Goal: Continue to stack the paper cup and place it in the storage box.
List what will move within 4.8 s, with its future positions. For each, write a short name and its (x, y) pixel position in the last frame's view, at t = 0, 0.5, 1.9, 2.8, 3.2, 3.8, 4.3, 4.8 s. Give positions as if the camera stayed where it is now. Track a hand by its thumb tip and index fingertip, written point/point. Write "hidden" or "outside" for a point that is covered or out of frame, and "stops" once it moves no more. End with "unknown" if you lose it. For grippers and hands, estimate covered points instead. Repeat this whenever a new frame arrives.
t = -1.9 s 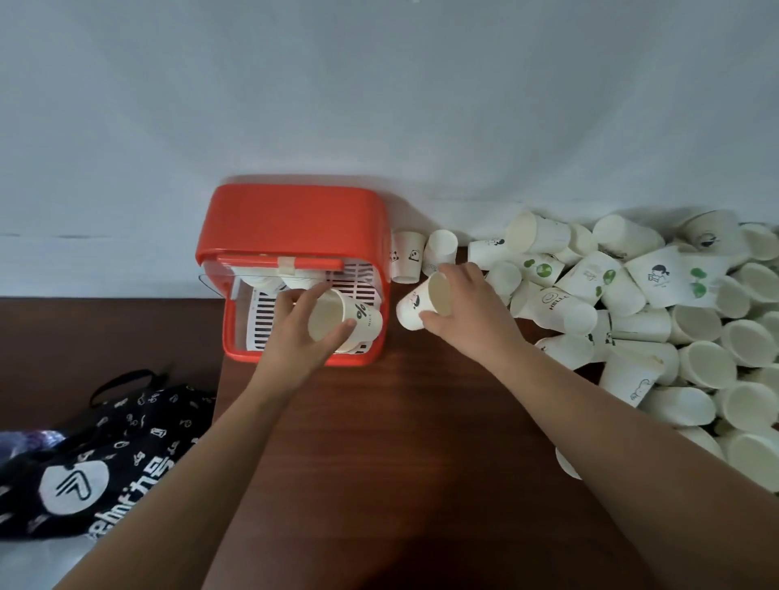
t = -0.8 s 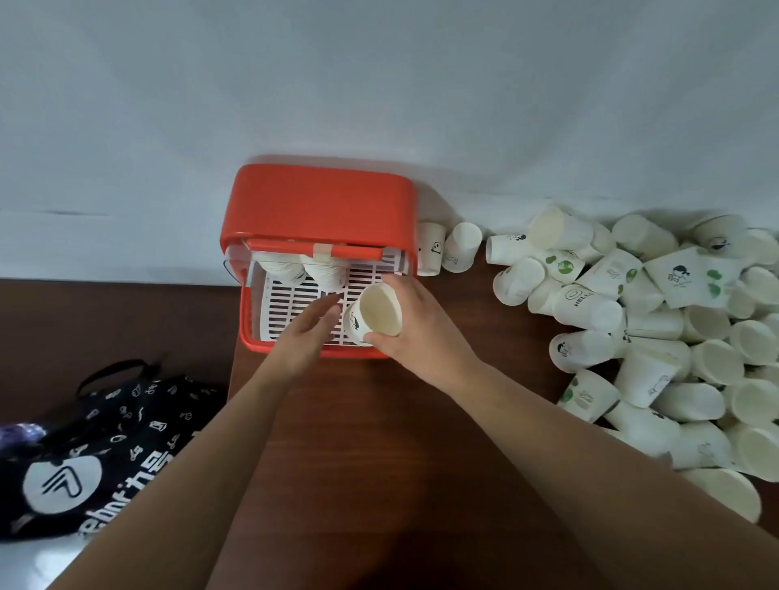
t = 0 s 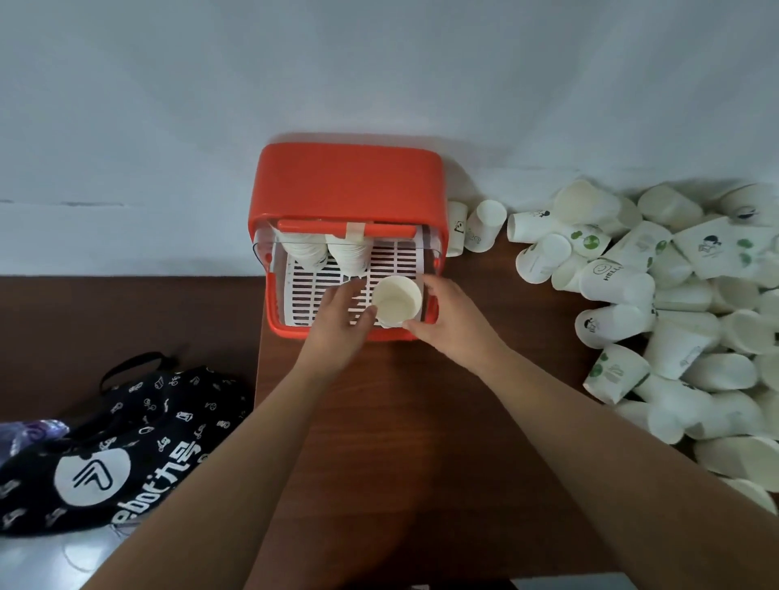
white paper cup with panda print: (651, 421) hidden (701, 461) (426, 397) (321, 331) (321, 315) (397, 286) (399, 287)
white paper cup with cartoon print: (750, 495) (750, 495) (733, 516) (485, 394) (423, 291) (395, 300) hidden hidden
left hand: (372, 308)/(363, 280) (487, 358)/(484, 328) (683, 461)/(694, 414) (428, 379)/(409, 339) (325, 322)/(301, 284) (324, 309)/(300, 281) (403, 302)/(378, 251) (393, 309)/(381, 250)
right hand: (402, 324)/(416, 275) (605, 402)/(633, 367) (749, 536)/(749, 539) (484, 398)/(497, 388) (416, 308)/(443, 264) (388, 329)/(400, 274) (413, 268)/(407, 252) (402, 307)/(412, 264)

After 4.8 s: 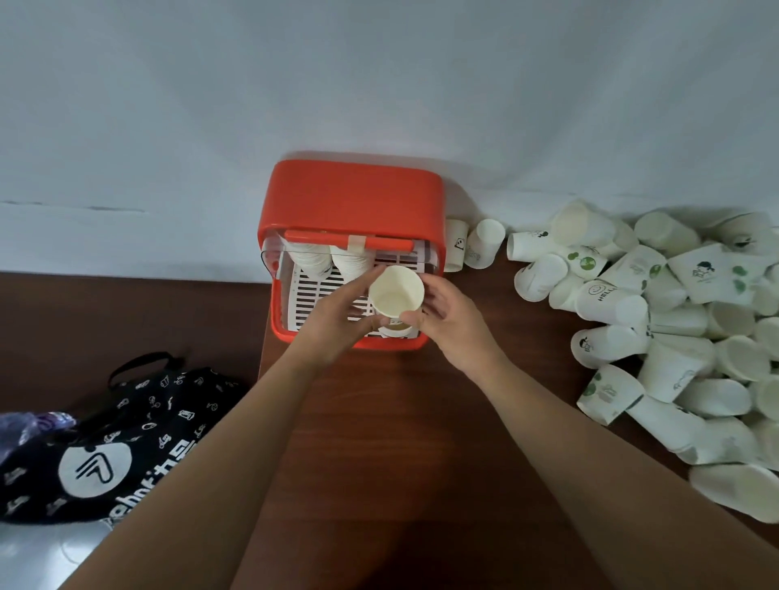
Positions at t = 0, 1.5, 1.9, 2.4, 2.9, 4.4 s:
white paper cup with green tree print: (610, 393) (610, 393) (615, 393) (574, 395) (501, 348) (386, 318)
white paper cup with small dark print: (666, 422) (666, 422) (656, 417) (615, 418) (568, 373) (407, 303)
left hand: (389, 318)/(380, 262) (594, 398)/(576, 374) (642, 413)/(597, 376) (591, 406)/(564, 353) (514, 375)/(486, 318) (375, 306)/(370, 289)
right hand: (398, 316)/(409, 277) (664, 451)/(688, 430) (684, 451)/(694, 420) (633, 444)/(648, 412) (589, 384)/(607, 351) (399, 321)/(424, 267)

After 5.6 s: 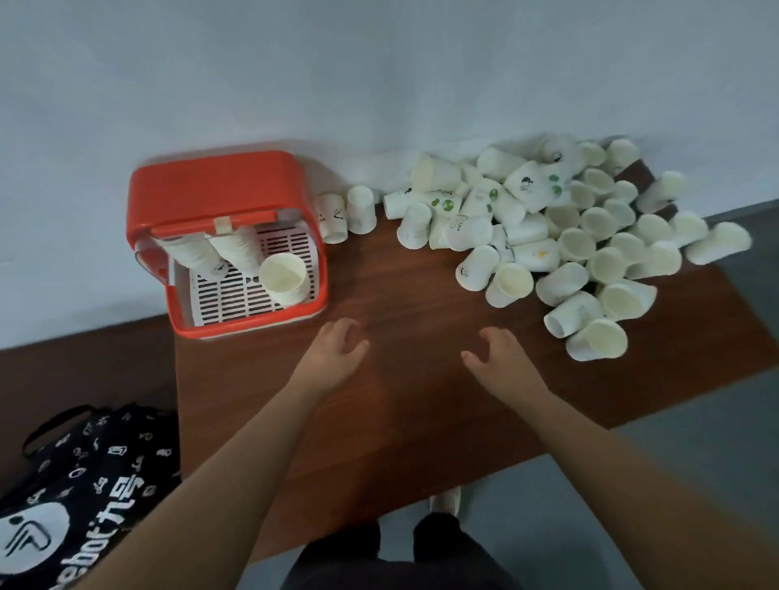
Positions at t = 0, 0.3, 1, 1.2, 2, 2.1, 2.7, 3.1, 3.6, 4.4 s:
white paper cup with line drawing: (572, 314) (572, 314) (576, 315) (566, 330) (467, 308) (428, 301) (205, 299) (206, 292) (250, 245) (282, 271)
white paper cup: (598, 341) (598, 341) (596, 340) (599, 345) (524, 307) (485, 299) (286, 250) (277, 272) (268, 275) hidden
left hand: (366, 344)/(359, 327) (505, 332)/(494, 314) (584, 313)/(570, 321) (585, 316)/(563, 322) (487, 297)/(462, 283) (443, 285)/(417, 276) (203, 293)/(182, 278) (203, 289)/(184, 270) (266, 268)/(230, 226) (283, 294)/(260, 251)
right hand: (464, 352)/(480, 331) (589, 356)/(606, 341) (593, 350)/(618, 321) (598, 355)/(615, 324) (526, 317)/(526, 276) (486, 308)/(489, 265) (274, 269)/(291, 225) (271, 289)/(285, 249) (258, 242)/(258, 215) (297, 278)/(303, 252)

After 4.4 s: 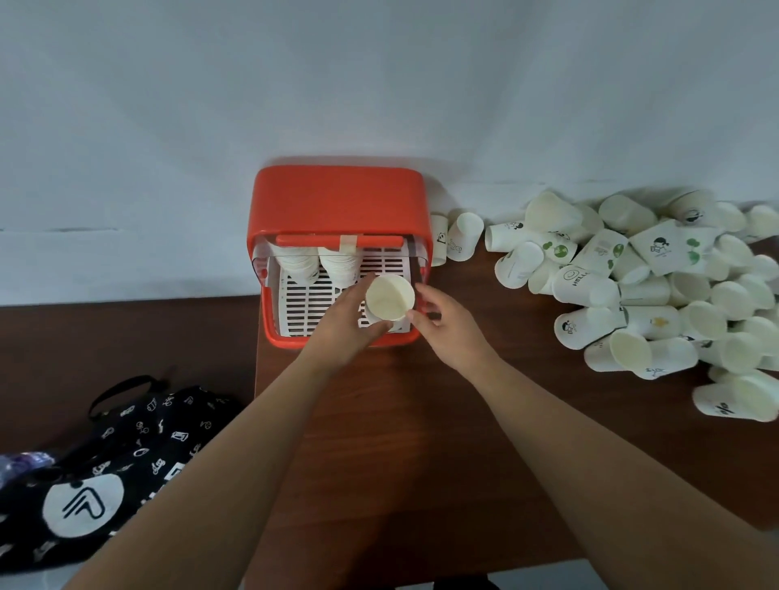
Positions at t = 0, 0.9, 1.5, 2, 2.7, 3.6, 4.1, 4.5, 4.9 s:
white paper cup with line drawing: (618, 352) (618, 352) (627, 363) (586, 364) (394, 289) (399, 321) (399, 321) hidden hidden
white paper cup with sketch and lettering: (667, 356) (667, 356) (651, 362) (644, 362) (485, 310) (416, 285) (388, 284) (389, 294) (390, 301)
left hand: (390, 325)/(371, 274) (614, 356)/(593, 328) (644, 381)/(651, 332) (605, 373)/(591, 328) (411, 294)/(372, 251) (402, 283)/(398, 273) (388, 294)/(375, 254) (392, 311)/(376, 272) (372, 336)/(350, 318)
right hand: (409, 312)/(414, 282) (685, 379)/(691, 363) (668, 369)/(680, 352) (681, 355)/(678, 338) (505, 340)/(505, 312) (438, 319)/(436, 275) (406, 283)/(404, 258) (404, 306)/(405, 277) (448, 324)/(451, 301)

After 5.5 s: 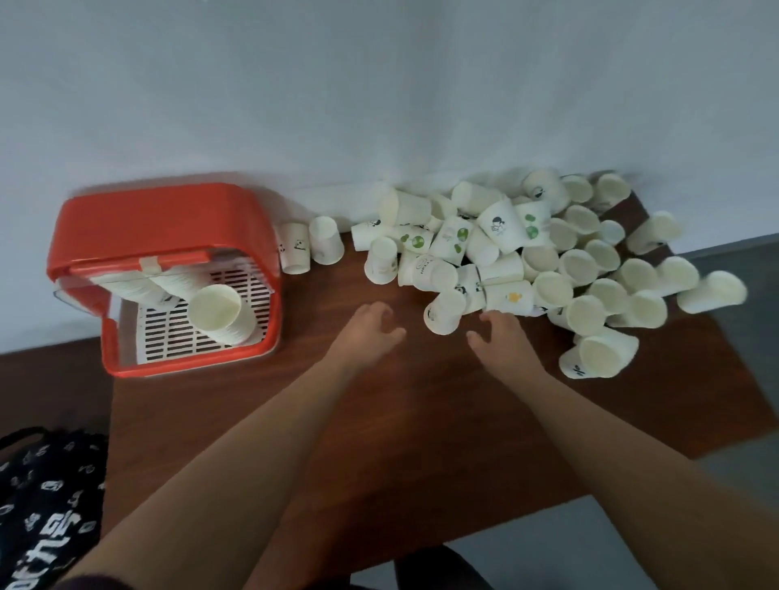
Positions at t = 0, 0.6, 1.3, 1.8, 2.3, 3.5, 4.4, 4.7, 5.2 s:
white paper cup with girl cartoon: (444, 311) (446, 336) (366, 341) (333, 350) (170, 299) (200, 331) hidden hidden hidden
white paper cup with HELLO smiley: (432, 274) (432, 274) (425, 313) (396, 326) (305, 294) (204, 295) (229, 304) (223, 284) (235, 274)
left hand: (404, 328)/(392, 312) (432, 311)/(436, 330) (375, 343)/(356, 315) (334, 356)/(320, 322) (181, 304)/(148, 279) (146, 287)/(168, 270) (199, 325)/(205, 304) (197, 306)/(199, 293) (210, 305)/(211, 277)
right hand: (468, 335)/(480, 320) (454, 314)/(452, 323) (415, 314)/(439, 301) (392, 337)/(401, 302) (292, 310)/(313, 258) (201, 324)/(206, 267) (231, 331)/(242, 305) (234, 306)/(237, 296) (250, 295)/(253, 261)

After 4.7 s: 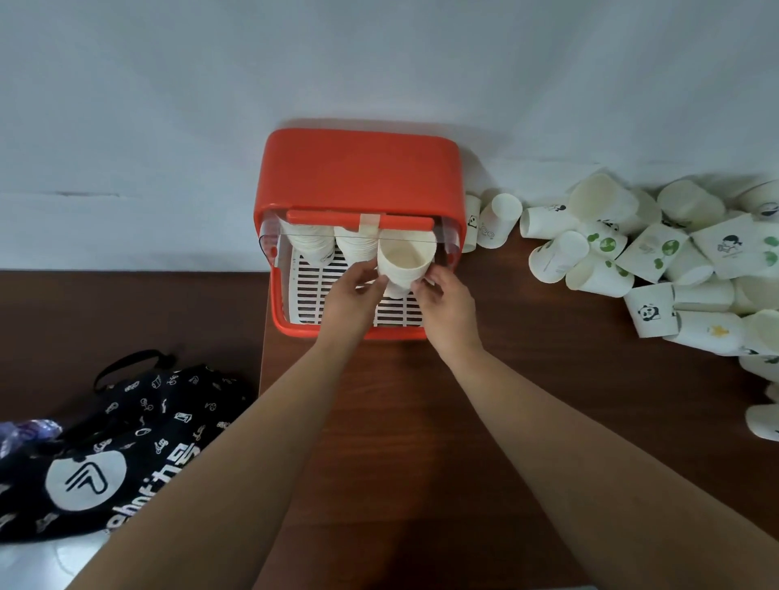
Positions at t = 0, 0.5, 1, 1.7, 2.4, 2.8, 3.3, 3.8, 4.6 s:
white paper cup with green print: (557, 257) (557, 257) (557, 257) (567, 269) (525, 271) (497, 290) (333, 314) (313, 290) (298, 304)
white paper cup with percent sign: (602, 201) (602, 201) (602, 201) (602, 201) (587, 186) (569, 268) (418, 306) (405, 315) (321, 273)
left hand: (384, 277)/(380, 261) (389, 276)/(388, 244) (447, 315)/(457, 306) (577, 279)/(568, 250) (531, 283)/(501, 283) (504, 321)/(470, 255) (345, 313)/(298, 270) (333, 313)/(296, 261) (280, 283)/(281, 270)
right hand: (418, 283)/(417, 271) (426, 272)/(431, 233) (539, 303)/(543, 284) (625, 285)/(628, 260) (578, 211)/(610, 168) (566, 252)/(567, 231) (399, 300)/(420, 265) (390, 308)/(416, 276) (301, 296)/(333, 250)

